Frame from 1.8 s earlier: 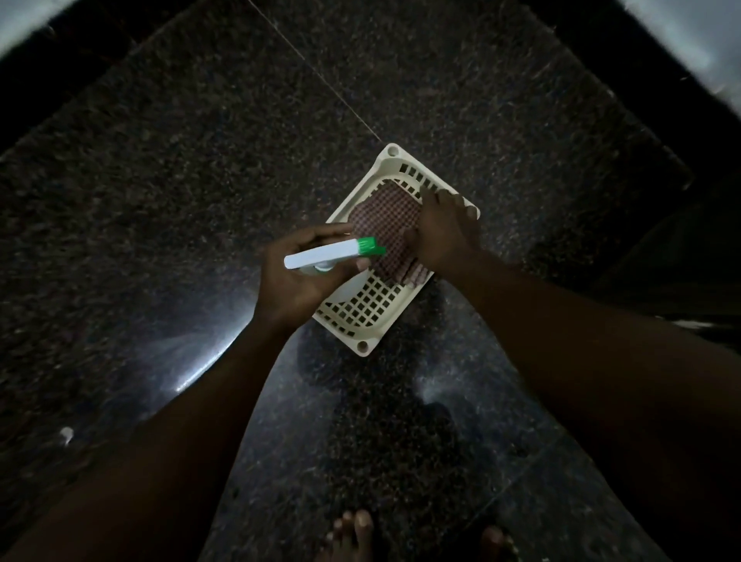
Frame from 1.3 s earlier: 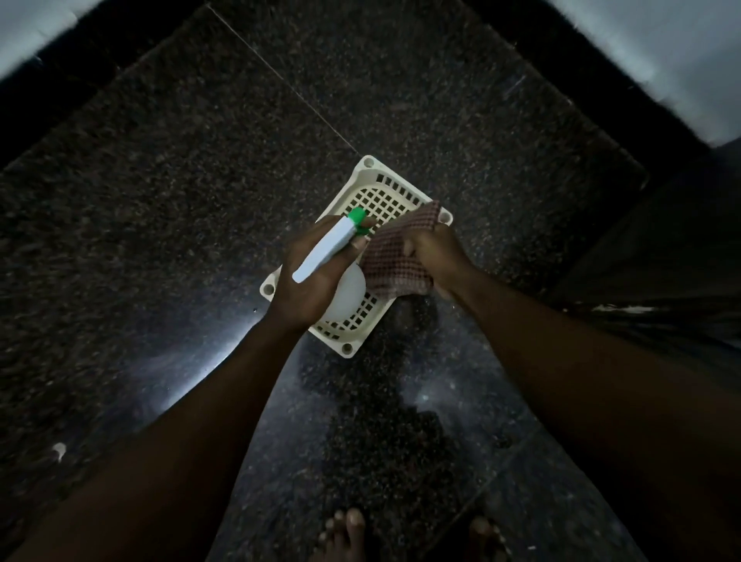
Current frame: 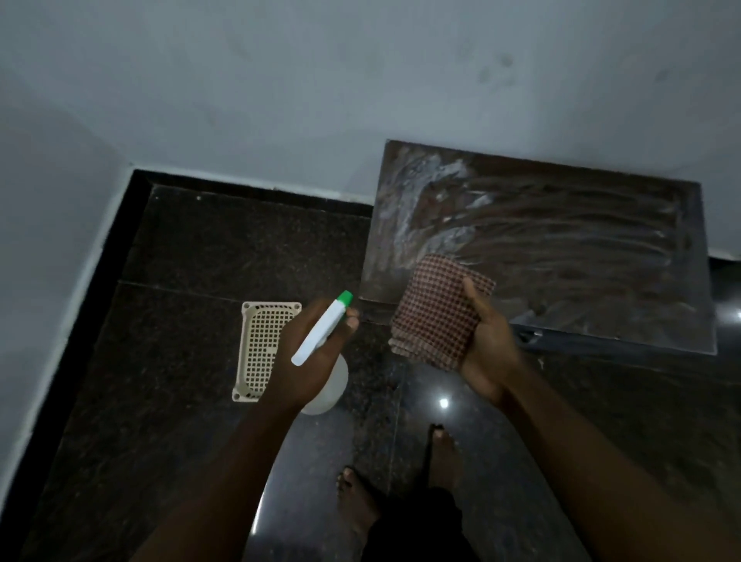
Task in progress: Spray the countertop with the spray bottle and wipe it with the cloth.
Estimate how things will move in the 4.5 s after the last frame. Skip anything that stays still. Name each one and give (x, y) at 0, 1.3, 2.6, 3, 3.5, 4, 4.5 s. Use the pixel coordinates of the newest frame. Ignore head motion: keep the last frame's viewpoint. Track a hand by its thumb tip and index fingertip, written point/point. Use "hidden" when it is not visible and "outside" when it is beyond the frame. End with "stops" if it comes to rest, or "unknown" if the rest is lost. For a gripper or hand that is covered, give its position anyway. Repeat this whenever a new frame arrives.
white spray bottle with green nozzle: (323, 359) (334, 213) (350, 190) (322, 186) (304, 204) (303, 210) (301, 211)
red checkered cloth: (438, 311) (465, 179) (466, 174) (470, 177) (471, 181) (479, 173) (434, 185)
left hand: (353, 319)/(353, 319) (351, 196)/(365, 183) (374, 171)/(381, 171) (383, 201)/(387, 183) (376, 214)/(371, 183) stops
right hand: (464, 283)/(431, 284) (488, 158)/(463, 166) (485, 153)/(460, 161) (489, 155)/(463, 165) (489, 158)/(463, 170) (487, 152)/(470, 161) (401, 207)/(408, 183)

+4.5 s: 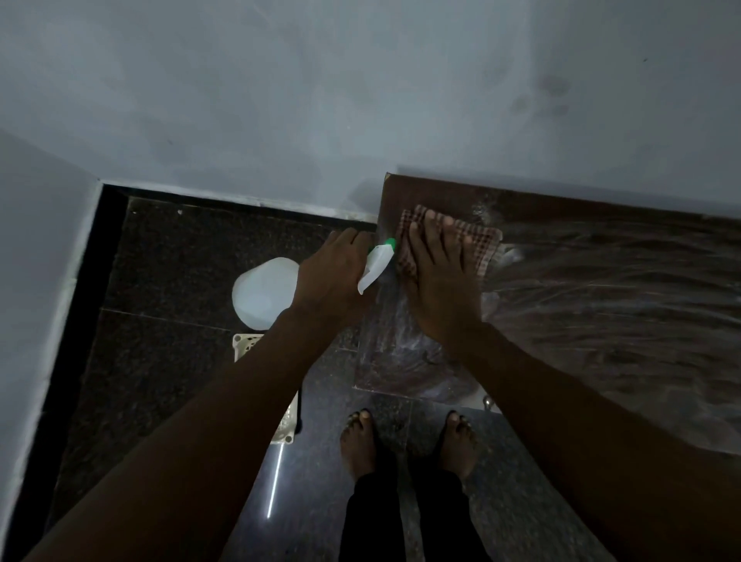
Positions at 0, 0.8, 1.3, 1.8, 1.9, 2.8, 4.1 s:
white spray bottle with green nozzle: (277, 291) (272, 286) (265, 293) (265, 313) (262, 322) (251, 377) (237, 392)
red checkered cloth: (449, 245) (427, 214) (433, 260) (437, 279) (437, 293) (448, 247) (406, 353)
left hand: (375, 284)/(367, 255) (360, 289)/(360, 257) (355, 297)/(353, 265) (357, 322)/(351, 279) (355, 329)/(349, 287) (344, 380)/(340, 344) (325, 390)/(329, 365)
right hand: (407, 272)/(416, 232) (398, 241)/(394, 208) (412, 297)/(398, 258) (416, 317)/(401, 276) (421, 335)/(403, 292) (418, 270)/(412, 233) (390, 394)/(371, 351)

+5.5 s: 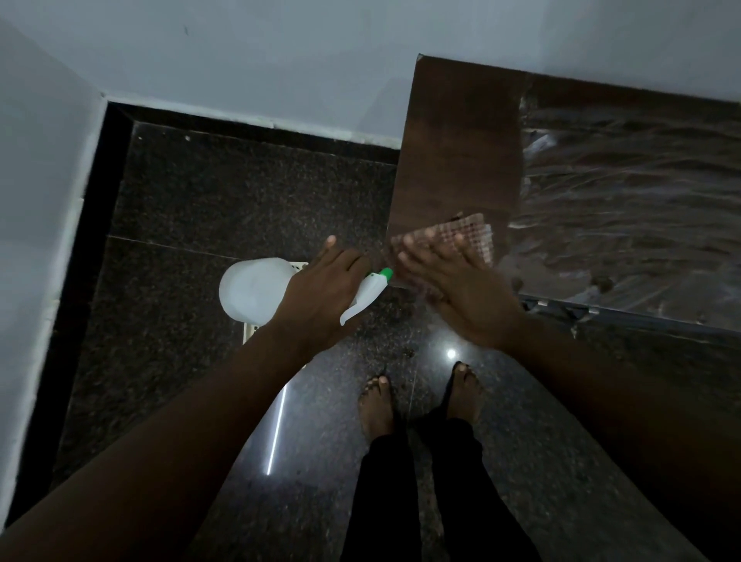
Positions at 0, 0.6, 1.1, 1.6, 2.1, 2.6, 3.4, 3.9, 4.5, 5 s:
white spray bottle with green nozzle: (264, 290) (281, 270) (322, 231) (371, 208) (377, 213) (375, 206) (348, 218) (325, 239) (320, 240) (361, 190)
red checkered cloth: (446, 250) (480, 247) (506, 260) (514, 270) (528, 249) (531, 237) (516, 238) (481, 268) (505, 242) (534, 221)
left hand: (351, 306)/(363, 275) (367, 291)/(378, 262) (405, 260)/(420, 228) (464, 248)/(472, 211) (466, 245)/(475, 209) (466, 228)/(471, 202) (439, 229)/(444, 209) (413, 256)/(421, 228) (401, 263)/(415, 230) (456, 214)/(460, 183)
right hand: (428, 292)/(408, 253) (452, 274)/(447, 233) (479, 291)/(476, 245) (486, 304)/(481, 258) (497, 279)/(489, 239) (503, 265)/(496, 225) (493, 274)/(479, 234) (472, 312)/(450, 270) (487, 279)/(472, 237) (510, 250)/(498, 214)

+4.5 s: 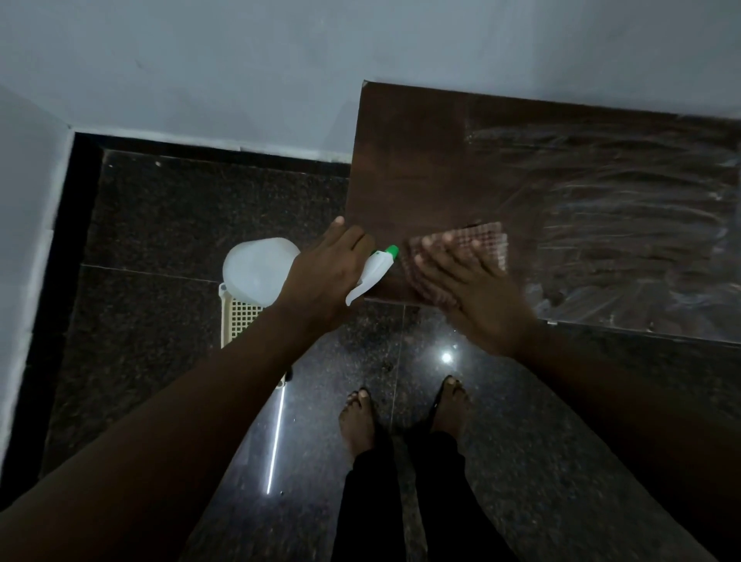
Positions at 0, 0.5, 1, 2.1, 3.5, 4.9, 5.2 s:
white spray bottle with green nozzle: (269, 270) (304, 220) (338, 191) (341, 166) (384, 151) (444, 151) (446, 145)
red checkered cloth: (455, 261) (482, 239) (493, 220) (527, 137) (539, 203) (634, 138) (590, 193)
left hand: (353, 287)/(363, 255) (401, 238)/(403, 207) (429, 217)/(433, 183) (451, 176)/(436, 164) (480, 176)/(485, 144) (528, 181)/(539, 160) (535, 170)/(543, 153)
right hand: (439, 298)/(424, 257) (459, 269)/(448, 233) (467, 248)/(457, 213) (493, 157)/(488, 127) (513, 229)/(506, 191) (596, 150)/(599, 120) (561, 222)/(550, 188)

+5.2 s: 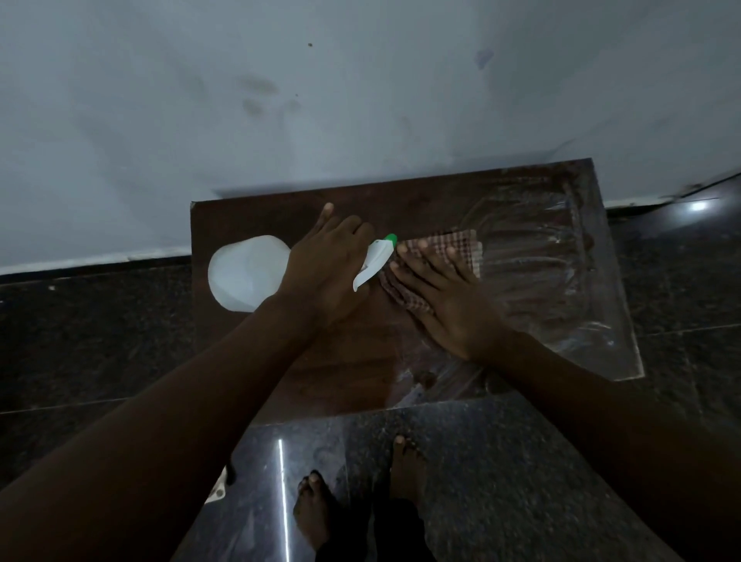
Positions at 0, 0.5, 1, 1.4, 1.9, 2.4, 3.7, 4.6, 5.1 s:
white spray bottle with green nozzle: (257, 272) (266, 270) (295, 270) (304, 271) (345, 274) (381, 265) (398, 257) (402, 259) (369, 270)
red checkered cloth: (433, 268) (458, 256) (485, 243) (511, 243) (506, 286) (526, 291) (565, 197) (548, 205) (525, 195)
left hand: (360, 269)/(362, 252) (370, 265)/(369, 246) (390, 280)/(396, 255) (412, 288)/(413, 252) (454, 282)/(449, 245) (482, 264)/(482, 233) (503, 260)/(497, 228) (503, 259)/(495, 229) (465, 264)/(461, 234)
right hand: (411, 304)/(399, 267) (431, 284)/(422, 247) (455, 265)/(449, 230) (483, 262)/(478, 227) (491, 322)/(474, 282) (508, 324)/(495, 281) (543, 218)/(528, 188) (518, 229)/(505, 198) (496, 220)/(481, 188)

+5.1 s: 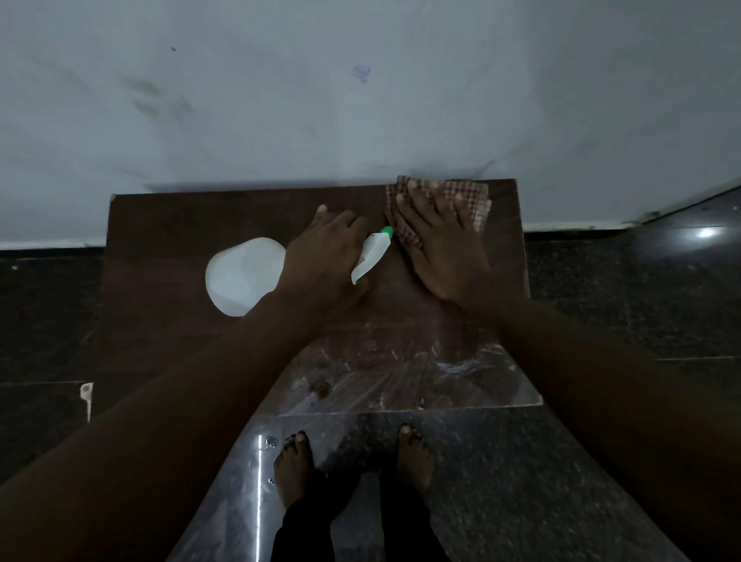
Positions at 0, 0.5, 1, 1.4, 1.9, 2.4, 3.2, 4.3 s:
white spray bottle with green nozzle: (255, 275) (287, 285) (321, 292) (326, 296) (317, 329) (305, 385) (305, 426) (289, 443)
red checkered cloth: (439, 211) (494, 232) (500, 251) (506, 297) (504, 277) (507, 304) (501, 310) (484, 332)
left hand: (359, 276)/(357, 246) (397, 289)/(392, 259) (423, 300)/(422, 273) (434, 301)/(431, 275) (438, 341)/(429, 303) (411, 386)/(414, 360) (403, 426)/(413, 399) (393, 435)/(399, 408)
right hand: (405, 234)/(400, 201) (465, 258)/(461, 221) (472, 270)/(468, 235) (485, 324)/(477, 283) (481, 305)/(471, 265) (490, 327)/(473, 293) (480, 341)/(466, 300) (458, 363)/(447, 317)

